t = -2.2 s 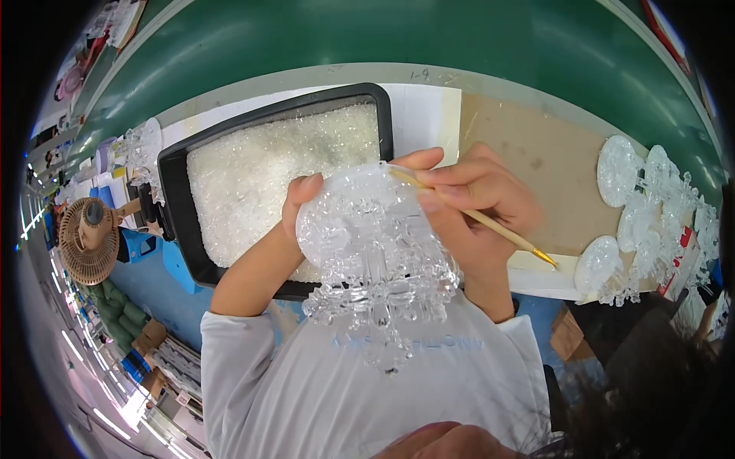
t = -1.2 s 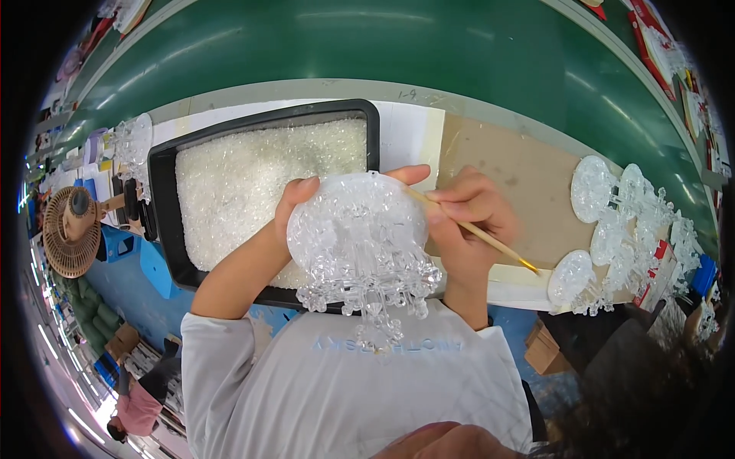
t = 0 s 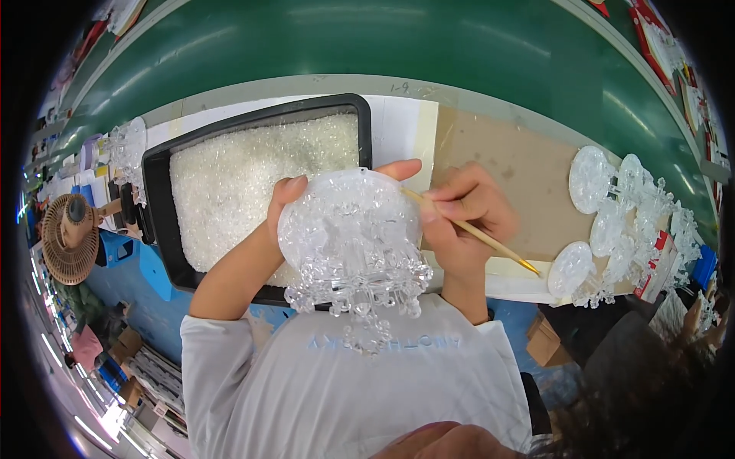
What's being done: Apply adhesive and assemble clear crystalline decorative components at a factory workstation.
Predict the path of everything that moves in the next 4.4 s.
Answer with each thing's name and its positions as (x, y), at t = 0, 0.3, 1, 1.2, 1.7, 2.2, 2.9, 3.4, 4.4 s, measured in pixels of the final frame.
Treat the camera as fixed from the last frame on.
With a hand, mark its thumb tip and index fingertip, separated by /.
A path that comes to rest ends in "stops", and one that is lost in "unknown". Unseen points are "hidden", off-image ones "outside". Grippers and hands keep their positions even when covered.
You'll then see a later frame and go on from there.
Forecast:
clear crystal cross ornament on round base: (351, 238) (350, 237) (349, 249) (347, 252) (345, 254) (345, 254) (351, 246) (353, 227) (329, 197)
wooden paintbrush with gold ferrule: (475, 232) (479, 231) (492, 193) (487, 185) (489, 190) (491, 198) (504, 221) (485, 225) (472, 237)
left hand: (295, 172)/(405, 171) (290, 168)/(404, 170) (291, 162)/(418, 175) (289, 157)/(416, 177) (295, 155)/(416, 179) (304, 173)/(409, 182) (315, 132)/(417, 167) (329, 119)/(429, 159) (312, 296)/(258, 76)
right hand: (424, 205)/(448, 215) (422, 207)/(446, 215) (433, 202)/(461, 201) (430, 194)/(456, 192) (429, 198)/(454, 197) (432, 206)/(455, 205) (462, 182)/(451, 168) (422, 211)/(410, 209) (410, 197)/(397, 207)

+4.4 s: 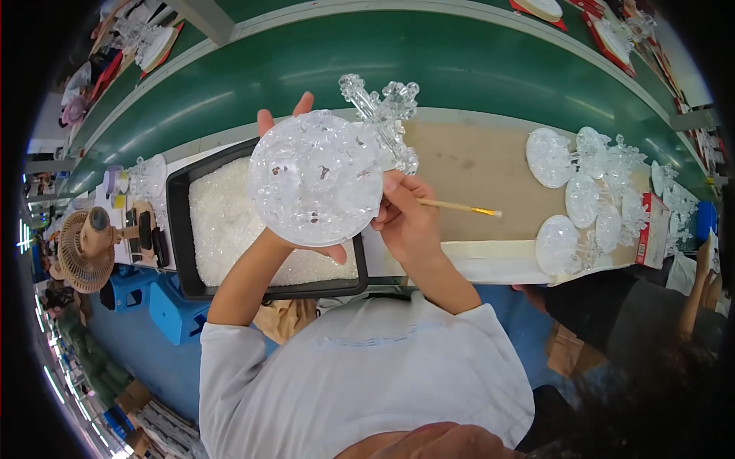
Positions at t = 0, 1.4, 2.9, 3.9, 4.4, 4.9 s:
wooden paintbrush with gold ferrule: (442, 204) (417, 237) (417, 237) (420, 235) (427, 219) (424, 214)
left hand: (313, 247)/(277, 97) (294, 134)/(332, 116) (253, 142)/(324, 112) (241, 144)/(326, 114) (243, 142)/(329, 118) (255, 145)/(335, 119)
right hand: (387, 179)/(378, 188) (379, 221)/(397, 219) (375, 218)/(394, 218) (377, 213)/(392, 213) (378, 198)/(396, 204) (383, 191)/(401, 200)

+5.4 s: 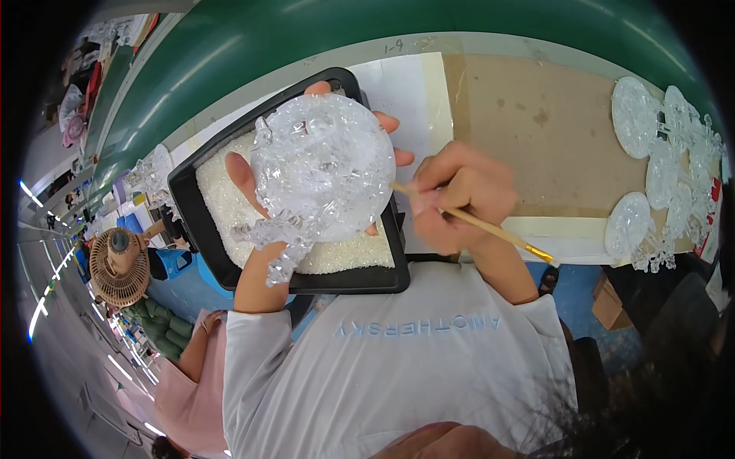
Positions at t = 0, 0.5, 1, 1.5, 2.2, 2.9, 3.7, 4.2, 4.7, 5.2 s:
left hand: (213, 155)/(325, 74) (212, 156)/(322, 70) (213, 155)/(319, 70) (212, 154)/(319, 69) (223, 150)/(332, 68) (223, 151)/(332, 70) (213, 155)/(331, 71) (215, 154)/(331, 71) (214, 149)/(330, 72) (214, 149)/(342, 78)
right hand: (418, 185)/(442, 195) (418, 175)/(440, 188) (408, 194)/(435, 206) (417, 186)/(439, 199) (412, 199)/(435, 206) (417, 192)/(440, 203) (411, 200)/(434, 206) (418, 189)/(440, 201) (412, 189)/(437, 202) (415, 182)/(442, 191)

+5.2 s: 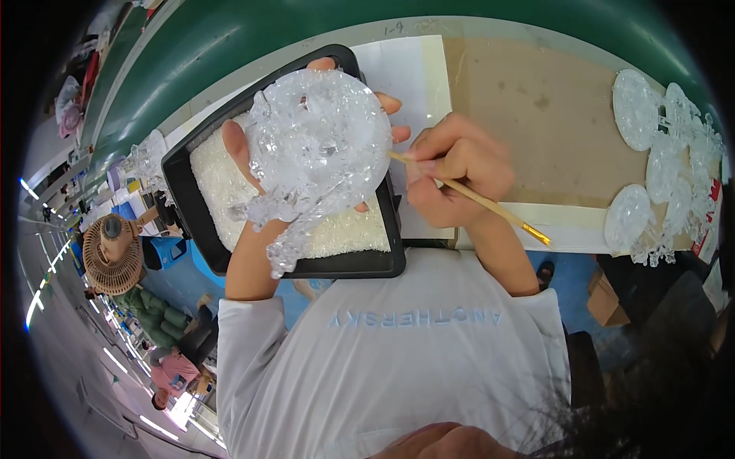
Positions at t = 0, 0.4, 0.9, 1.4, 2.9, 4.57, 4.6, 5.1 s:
clear crystal cross ornament on round base: (315, 153) (318, 160) (323, 164) (328, 174) (315, 184) (317, 198) stops
wooden paintbrush with gold ferrule: (472, 196) (464, 195) (455, 183) (464, 204) (478, 196) (487, 226) (487, 225) (485, 231)
left hand: (207, 126)/(339, 57) (206, 132)/(334, 61) (206, 139)/(341, 66) (217, 144)/(347, 78) (234, 105)/(365, 97) (235, 110)/(373, 107) (233, 111)/(372, 106) (214, 147)/(374, 105)
right hand: (412, 162)/(440, 171) (408, 149)/(432, 164) (406, 143)/(435, 155) (417, 162)/(442, 173) (418, 179)/(443, 182) (430, 186)/(414, 167) (430, 185)/(414, 166) (420, 181)/(417, 166)

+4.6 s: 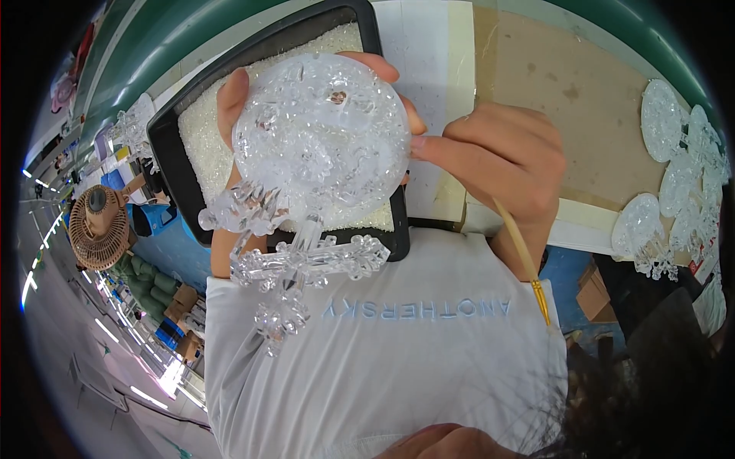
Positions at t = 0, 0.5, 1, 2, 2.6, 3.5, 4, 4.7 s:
clear crystal cross ornament on round base: (315, 171) (321, 175) (326, 174) (325, 174) (326, 169) (339, 173) (343, 181) (340, 174)
wooden paintbrush with gold ferrule: (506, 218) (502, 224) (519, 212) (526, 190) (527, 144) (525, 192) (529, 181) (540, 183)
left hand: (220, 65)/(388, 68) (193, 109)/(392, 66) (198, 111)/(391, 69) (196, 110)/(386, 70) (200, 122)/(375, 57) (222, 247)/(356, 69) (227, 261)/(364, 82) (216, 244)/(353, 71)
right hand: (446, 164)/(432, 142) (434, 157)/(435, 141) (433, 152)/(429, 144) (422, 150)/(422, 140) (418, 137)/(418, 131) (423, 132)/(421, 120) (421, 131)/(426, 128) (433, 131)/(437, 123)

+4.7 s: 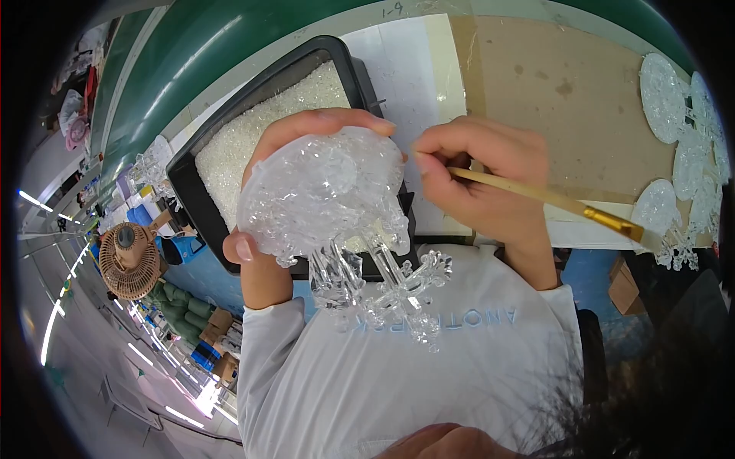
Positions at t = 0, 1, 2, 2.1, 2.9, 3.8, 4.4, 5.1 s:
clear crystal cross ornament on round base: (333, 216) (332, 217) (334, 215) (330, 214) (309, 185) (310, 189) (310, 182) (305, 184)
wooden paintbrush with gold ferrule: (535, 193) (528, 196) (507, 214) (512, 211) (497, 191) (510, 180) (493, 190) (490, 202)
left hand: (236, 283)/(331, 118) (234, 281)/(330, 119) (236, 286)/(325, 119) (225, 277)/(324, 113) (189, 156)/(321, 75) (201, 150)/(332, 78) (204, 146)/(333, 75) (205, 153)/(325, 78)
right hand: (424, 155)/(425, 148) (423, 155)/(423, 155) (416, 162)/(413, 157) (425, 149)/(424, 147) (415, 179)/(436, 183) (436, 156)/(456, 163) (417, 178)/(437, 185) (416, 183)/(429, 185)

